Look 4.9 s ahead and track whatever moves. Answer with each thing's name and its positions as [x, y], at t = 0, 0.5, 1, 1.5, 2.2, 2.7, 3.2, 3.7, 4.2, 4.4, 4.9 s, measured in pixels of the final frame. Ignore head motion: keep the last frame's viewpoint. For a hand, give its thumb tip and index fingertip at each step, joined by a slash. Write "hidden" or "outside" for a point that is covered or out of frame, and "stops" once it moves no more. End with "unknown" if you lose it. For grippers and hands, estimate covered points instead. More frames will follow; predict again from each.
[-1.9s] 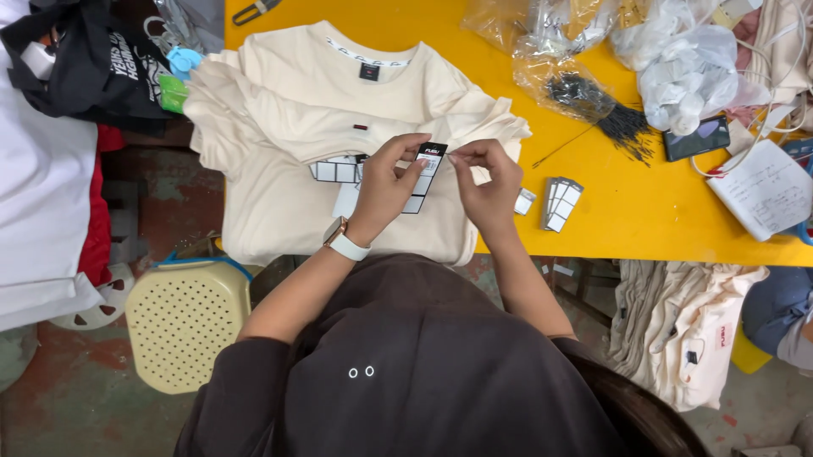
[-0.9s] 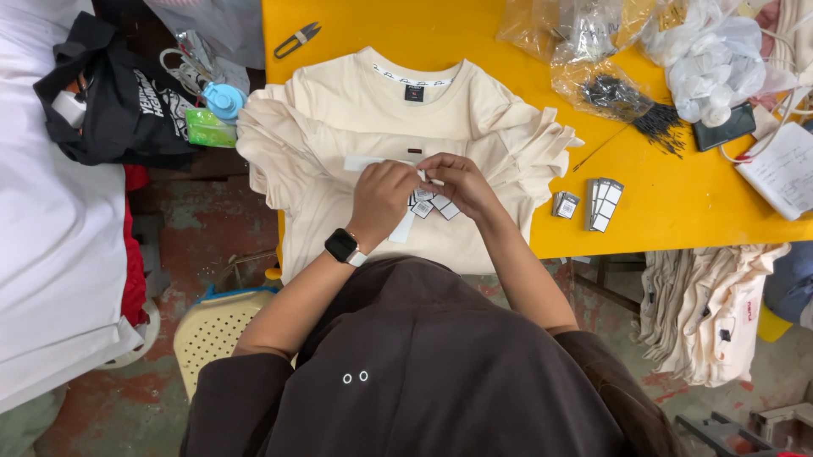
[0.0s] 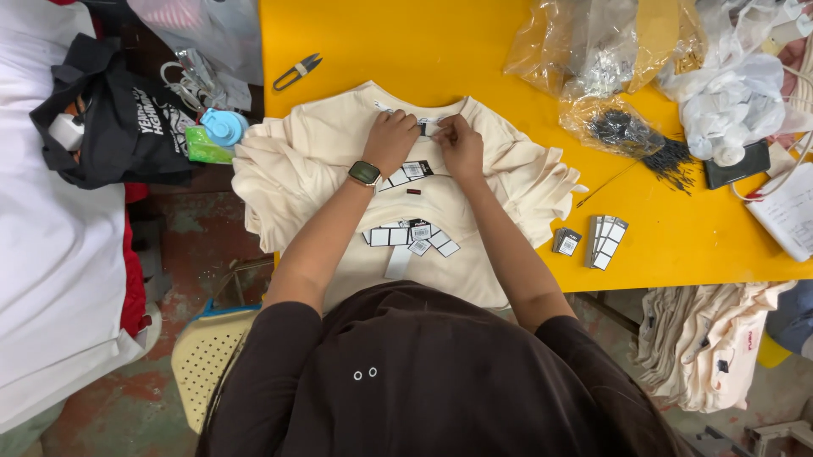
black and white hang tag set: [405, 174] [411, 175] [415, 171] [415, 164] [409, 163] [406, 163] [406, 163] [405, 166] [405, 165] [405, 165] [408, 156]
left hand: [416, 135]/[412, 135] [420, 131]/[417, 134] [419, 141]/[419, 136] [450, 187]/[456, 192] [409, 130]/[410, 128] [408, 132]/[412, 131] [408, 136]/[412, 136] [412, 141]/[414, 138] [408, 137]/[410, 136] [409, 137]/[411, 138] [405, 165]/[388, 127]
right hand: [435, 136]/[440, 125] [431, 138]/[428, 121] [436, 137]/[438, 130] [430, 139]/[432, 123] [419, 120]/[419, 116] [417, 122]/[417, 124] [418, 124]/[419, 127] [414, 129]/[415, 131] [414, 125]/[415, 128] [413, 129]/[414, 133] [475, 113]/[472, 107]

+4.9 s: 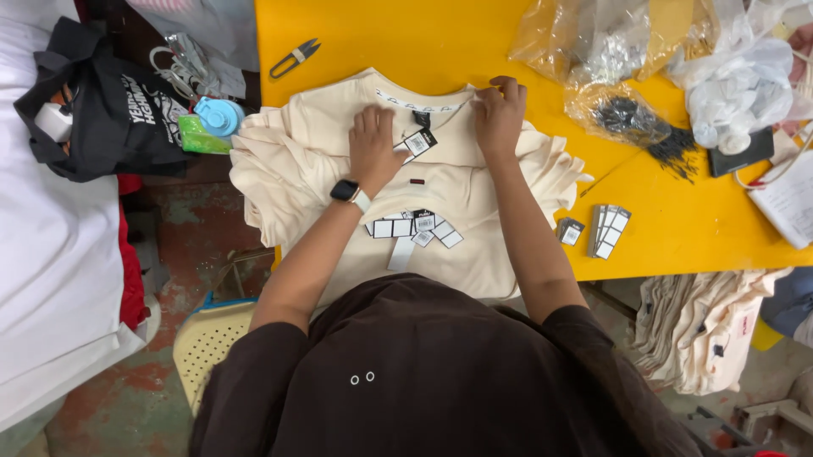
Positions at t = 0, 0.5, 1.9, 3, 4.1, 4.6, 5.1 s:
cream T-shirt: [413, 137] [423, 197] [414, 196] stops
black and white hang tag set: hidden hidden [601, 226] [550, 236] [514, 256] [440, 238] [424, 208]
left hand: [410, 155]/[392, 116] [358, 235]/[378, 215] [558, 220]/[555, 220] [553, 215]/[555, 200] [518, 246]/[525, 235] [439, 236]/[437, 221] [422, 207]/[428, 204]
right hand: [482, 101]/[478, 94] [474, 247]/[468, 238] [612, 218]/[621, 213] [621, 150]/[622, 149] [537, 247]/[533, 250] [455, 237]/[451, 238] [432, 198]/[443, 173]

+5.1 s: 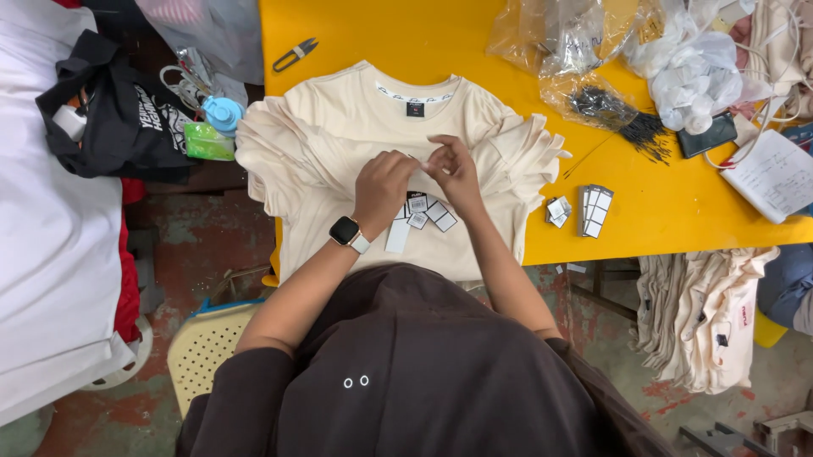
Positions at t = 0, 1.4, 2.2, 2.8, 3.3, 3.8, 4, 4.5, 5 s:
black and white hang tag set: [415, 171] [405, 155] [415, 137] [403, 138] [396, 141] stops
left hand: [413, 167]/[419, 164] [415, 117]/[415, 117] [405, 149]/[430, 152] [420, 155]/[426, 159] [401, 113]/[403, 113] [390, 110]/[394, 111] [393, 113]/[394, 114] [392, 111]/[397, 114] [400, 122]/[405, 124]
right hand: [422, 164]/[431, 139] [432, 113]/[433, 115] [429, 122]/[428, 105] [415, 106]/[412, 92] [411, 97]/[400, 93] [405, 99]/[414, 88] [398, 100]/[399, 96] [401, 101]/[392, 91] [402, 105]/[392, 91]

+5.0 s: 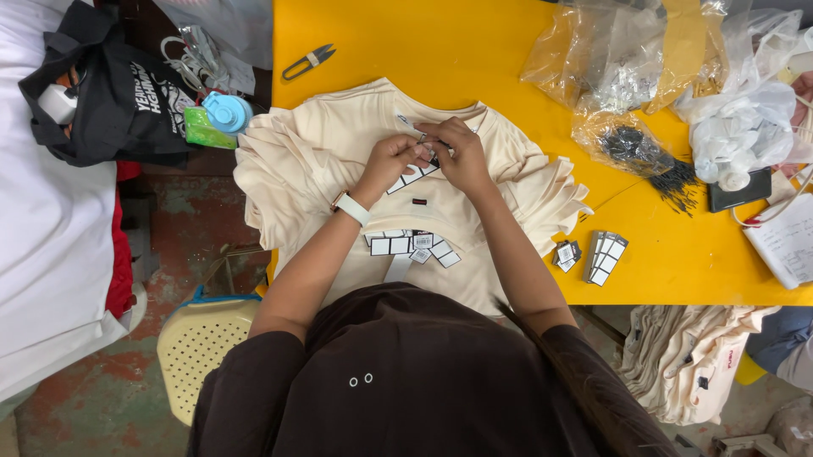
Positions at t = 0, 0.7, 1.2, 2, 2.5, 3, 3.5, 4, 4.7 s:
black and white hang tag set: [412, 173] [417, 169] [409, 211] hidden hidden hidden hidden hidden hidden
cream T-shirt: [410, 146] [410, 146] [422, 196] stops
black and white hang tag set: hidden hidden hidden [615, 259] [602, 254] [614, 267] [551, 263] [549, 266] [511, 275]
left hand: [421, 148]/[426, 150] [415, 150]/[413, 154] [359, 193]/[370, 183] [515, 311]/[519, 306] [569, 273]/[567, 272] [599, 274]/[593, 268] [562, 246]/[571, 231] [555, 256]/[570, 247] [516, 265]/[530, 254]
right hand: [426, 141]/[417, 127] [471, 130]/[482, 104] [477, 241]/[470, 234] [572, 242]/[579, 238] [612, 248]/[633, 236] [631, 251]/[634, 244] [577, 209]/[580, 204] [713, 149]/[732, 139] [695, 155]/[693, 153]

